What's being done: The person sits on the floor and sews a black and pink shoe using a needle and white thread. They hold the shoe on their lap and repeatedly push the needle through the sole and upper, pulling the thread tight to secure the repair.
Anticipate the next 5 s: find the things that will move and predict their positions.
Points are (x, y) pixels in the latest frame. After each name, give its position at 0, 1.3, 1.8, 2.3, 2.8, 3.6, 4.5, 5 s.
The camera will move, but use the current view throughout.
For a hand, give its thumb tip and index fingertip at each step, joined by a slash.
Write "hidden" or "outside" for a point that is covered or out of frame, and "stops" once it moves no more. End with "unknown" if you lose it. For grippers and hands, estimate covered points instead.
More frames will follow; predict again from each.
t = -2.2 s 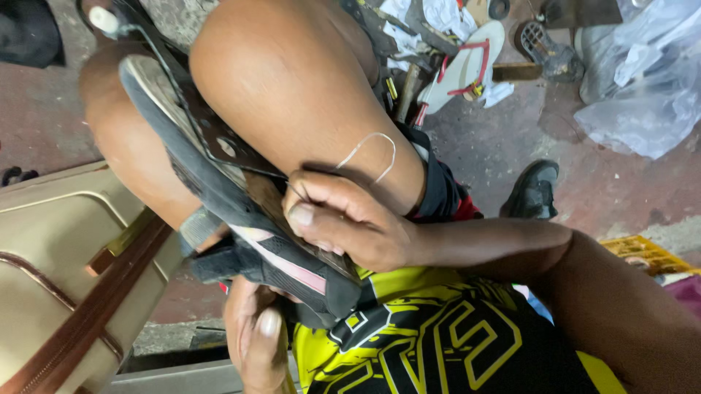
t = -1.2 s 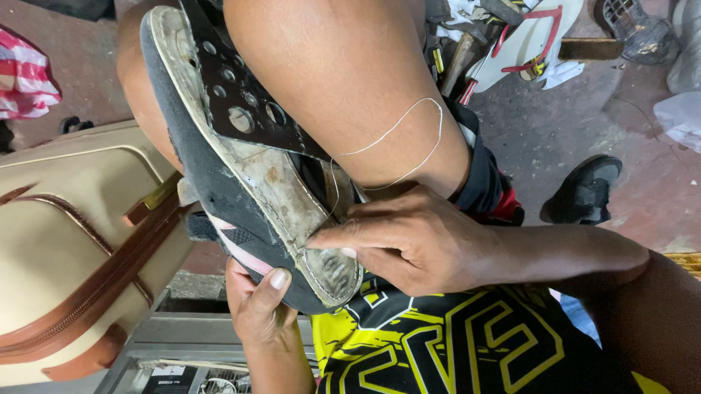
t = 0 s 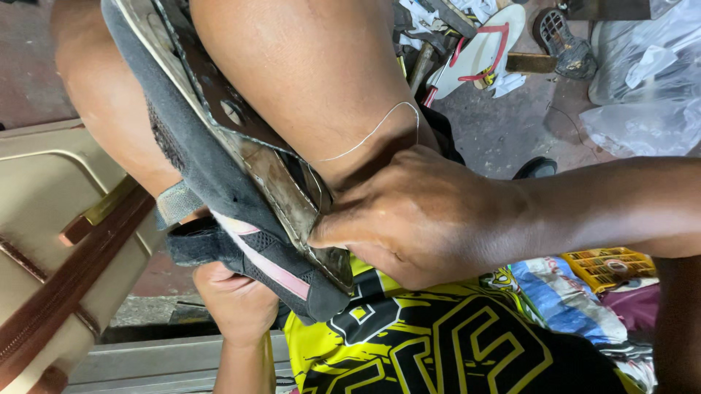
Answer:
black and pink shoe: (239, 186) (231, 194) (224, 194) (225, 186) (225, 186) (229, 185) (218, 181) (223, 187)
wooden-handled stitching awl: hidden (350, 226) (345, 222) (341, 219) (338, 216) (369, 215) (365, 239) (387, 219)
white thread: (400, 105) (391, 107) (393, 105) (391, 101) (389, 100) (410, 100) (402, 120) (340, 120)
left hand: (282, 255)/(278, 248) (270, 282)/(264, 280) (260, 263)/(278, 262) (278, 263)/(282, 270) (281, 264)/(282, 269) (275, 271)/(266, 267) (358, 267)/(290, 218) (367, 271)/(266, 219)
right hand: (354, 248)/(318, 239) (346, 238)/(330, 239) (339, 255)/(333, 241) (356, 258)/(328, 230) (341, 238)/(379, 193) (345, 233)/(322, 221) (339, 285)/(336, 238) (512, 22)/(534, 11)

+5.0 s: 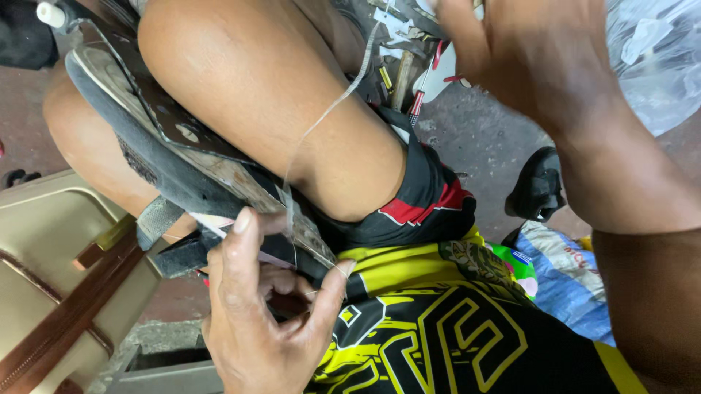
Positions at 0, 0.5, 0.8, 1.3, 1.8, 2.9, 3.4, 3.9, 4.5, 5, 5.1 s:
black and pink shoe: (203, 195) (209, 202) (223, 191) (218, 187) (211, 199) (211, 194) (210, 206) (200, 197) (210, 203) stops
wooden-handled stitching awl: (356, 212) (373, 188) (346, 212) (332, 212) (311, 227) (268, 168) (254, 164) (239, 150) (326, 188) (302, 201) (281, 189)
white thread: (312, 129) (299, 151) (308, 151) (321, 145) (317, 136) (341, 126) (347, 133) (322, 114) (290, 224) (357, 130) (352, 126)
left hand: (343, 263)/(233, 213) (259, 302)/(245, 290) (280, 256)/(259, 263) (221, 281)/(215, 287) (274, 252)/(258, 255) (291, 248)/(284, 265) (299, 259)/(292, 273) (297, 278)/(268, 262) (192, 296)/(185, 226) (204, 293)/(202, 229) (214, 292)/(212, 230)
right hand: (453, 25)/(471, 13) (381, 175)/(341, 161) (328, 268)/(297, 188) (308, 273)/(274, 184) (325, 285)/(261, 193) (247, 198)/(273, 212) (211, 183)/(246, 192) (236, 170)/(241, 195) (349, 200)/(329, 194) (275, 222)/(277, 207) (248, 225)/(269, 193)

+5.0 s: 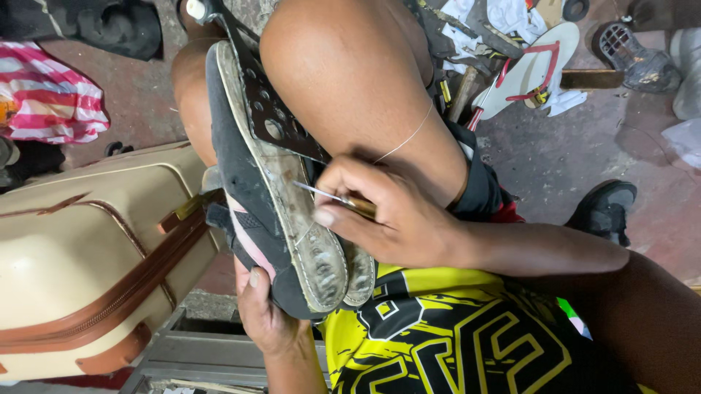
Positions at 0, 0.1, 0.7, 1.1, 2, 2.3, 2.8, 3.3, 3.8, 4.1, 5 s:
black and pink shoe: (266, 197) (264, 197) (261, 199) (262, 198) (262, 183) (266, 191) (270, 195) (276, 189) (274, 186) (282, 183) (283, 199)
wooden-handled stitching awl: (346, 201) (330, 189) (316, 185) (316, 169) hidden hidden hidden (328, 232) hidden hidden (383, 189)
white thread: (403, 142) (399, 138) (374, 142) (378, 137) (373, 146) (373, 146) (373, 146) (373, 146) (373, 146) (373, 146) (114, 136)
left hand: (252, 272)/(255, 216) (260, 272)/(263, 218) (288, 233)/(284, 219) (280, 233)/(278, 217) (265, 237)/(266, 205) (260, 259)/(270, 219) (301, 242)/(297, 232) (312, 240)/(304, 235) (311, 230)/(304, 225) (295, 247)/(287, 240) (280, 271)/(281, 271)
right hand: (321, 217)/(324, 204) (298, 217)/(319, 191) (298, 214)/(306, 199) (332, 191)/(319, 191) (362, 235)/(313, 225) (369, 249)/(316, 227) (358, 245)/(322, 230) (364, 240)/(332, 228) (363, 242)/(330, 222) (336, 229)/(331, 219) (360, 212)/(363, 212)

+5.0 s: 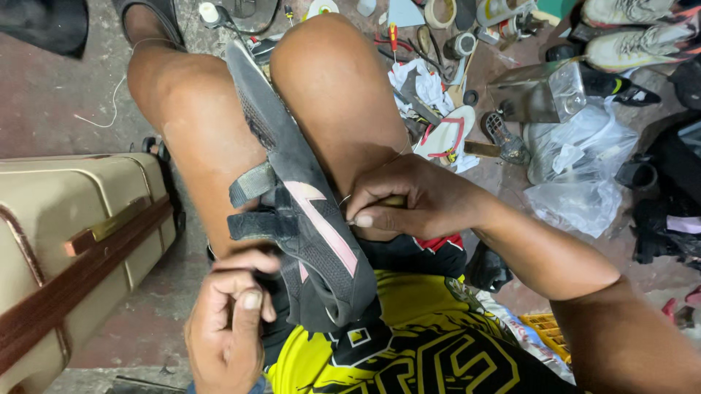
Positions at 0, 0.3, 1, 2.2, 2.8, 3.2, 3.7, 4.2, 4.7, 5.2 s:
black and pink shoe: (301, 197) (301, 197) (284, 197) (279, 203) (303, 183) (303, 183) (293, 183) (280, 170) (284, 196) (303, 189)
wooden-handled stitching awl: (386, 201) (385, 205) (376, 211) (361, 212) (404, 212) (382, 224) (372, 242) (423, 151) (425, 188) (380, 219)
white thread: (115, 104) (134, 116) (386, 157) (373, 174) (359, 217) (353, 230) (431, 146) (364, 185) (384, 203) (361, 207)
left hand: (259, 287)/(259, 288) (271, 283)/(256, 264) (265, 262)/(282, 275) (263, 282)/(263, 276) (332, 229)/(326, 225) (291, 255)/(289, 227) (374, 273)/(352, 189) (382, 263)/(326, 170) (252, 295)/(262, 280) (294, 241)/(280, 240)
right hand: (363, 222)/(362, 223) (364, 224)/(362, 222) (355, 228)/(347, 223) (388, 205)/(413, 189) (373, 253)/(362, 222) (374, 252)/(373, 250) (358, 265)/(354, 247) (454, 156)/(443, 122) (429, 191)/(394, 161) (348, 270)/(347, 178)

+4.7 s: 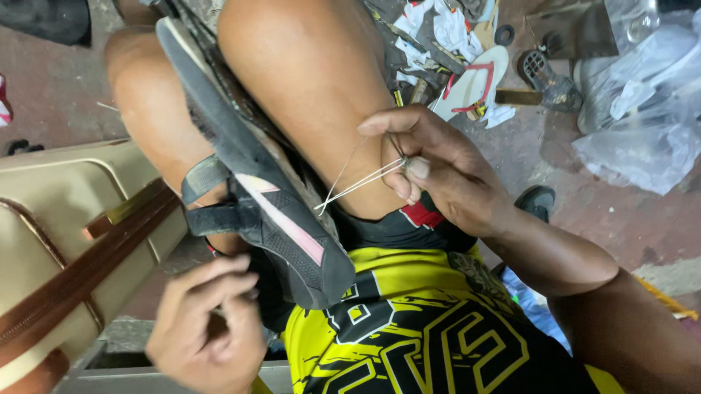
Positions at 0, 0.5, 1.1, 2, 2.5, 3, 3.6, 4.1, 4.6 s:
black and pink shoe: (257, 181) (277, 171) (264, 171) (211, 208) (231, 220) (249, 220) (247, 211) (238, 203) (240, 201)
wooden-handled stitching awl: (403, 164) (359, 199) (351, 200) (344, 208) (270, 190) (291, 192) (311, 181) (277, 248) (284, 247)
white thread: (356, 184) (348, 182) (334, 195) (290, 226) (358, 164) (365, 161) (293, 218) (383, 153) (383, 153)
left hand: (232, 283)/(238, 269) (276, 225)/(260, 225) (242, 257)/(229, 258) (266, 273)/(249, 260) (264, 262)/(247, 237) (275, 271)/(259, 232) (256, 280)/(245, 238) (232, 288)/(230, 226) (246, 296)/(241, 247)
right hand: (405, 168)/(369, 135) (329, 255)/(321, 157) (322, 262)/(305, 156) (322, 222)/(334, 222) (254, 220)/(299, 241) (276, 209)/(301, 229) (345, 200)/(322, 193) (318, 252)/(279, 243) (332, 252)/(290, 235)

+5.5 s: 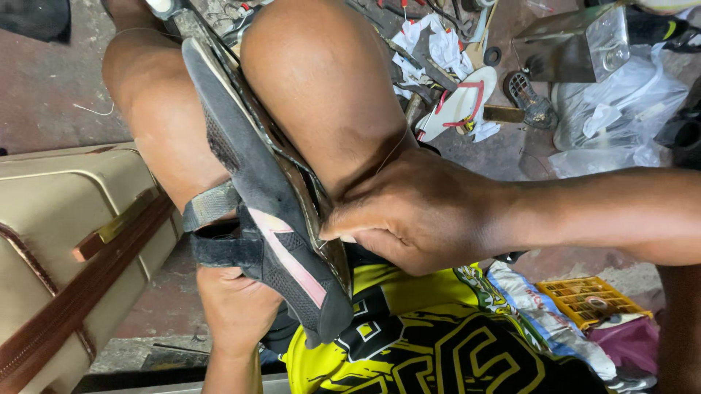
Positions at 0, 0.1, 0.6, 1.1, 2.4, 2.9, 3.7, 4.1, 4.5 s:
black and pink shoe: (268, 202) (268, 203) (269, 199) (289, 212) (305, 230) (309, 219) (296, 226) stops
wooden-handled stitching awl: (325, 243) (326, 244) (352, 230) (376, 217) (350, 245) (359, 241) (388, 204) (350, 246) (354, 259)
white thread: (389, 155) (389, 155) (288, 208) (185, 261) (190, 222) (202, 217) (359, 224) (361, 217) (392, 180)
left hand: (291, 261)/(282, 244) (292, 257)/(287, 241) (289, 247)/(282, 232) (199, 300)/(219, 301) (310, 267)/(313, 280) (313, 264)/(302, 284) (270, 290)/(250, 282) (329, 251)/(322, 242) (261, 281)/(255, 253)
right hand: (356, 240)/(329, 236) (355, 241)/(329, 238) (328, 246)/(327, 231) (356, 234)/(350, 230) (374, 249)/(353, 242) (377, 246)/(376, 241) (387, 215)/(398, 201) (372, 260)/(385, 242) (341, 297)/(328, 278)

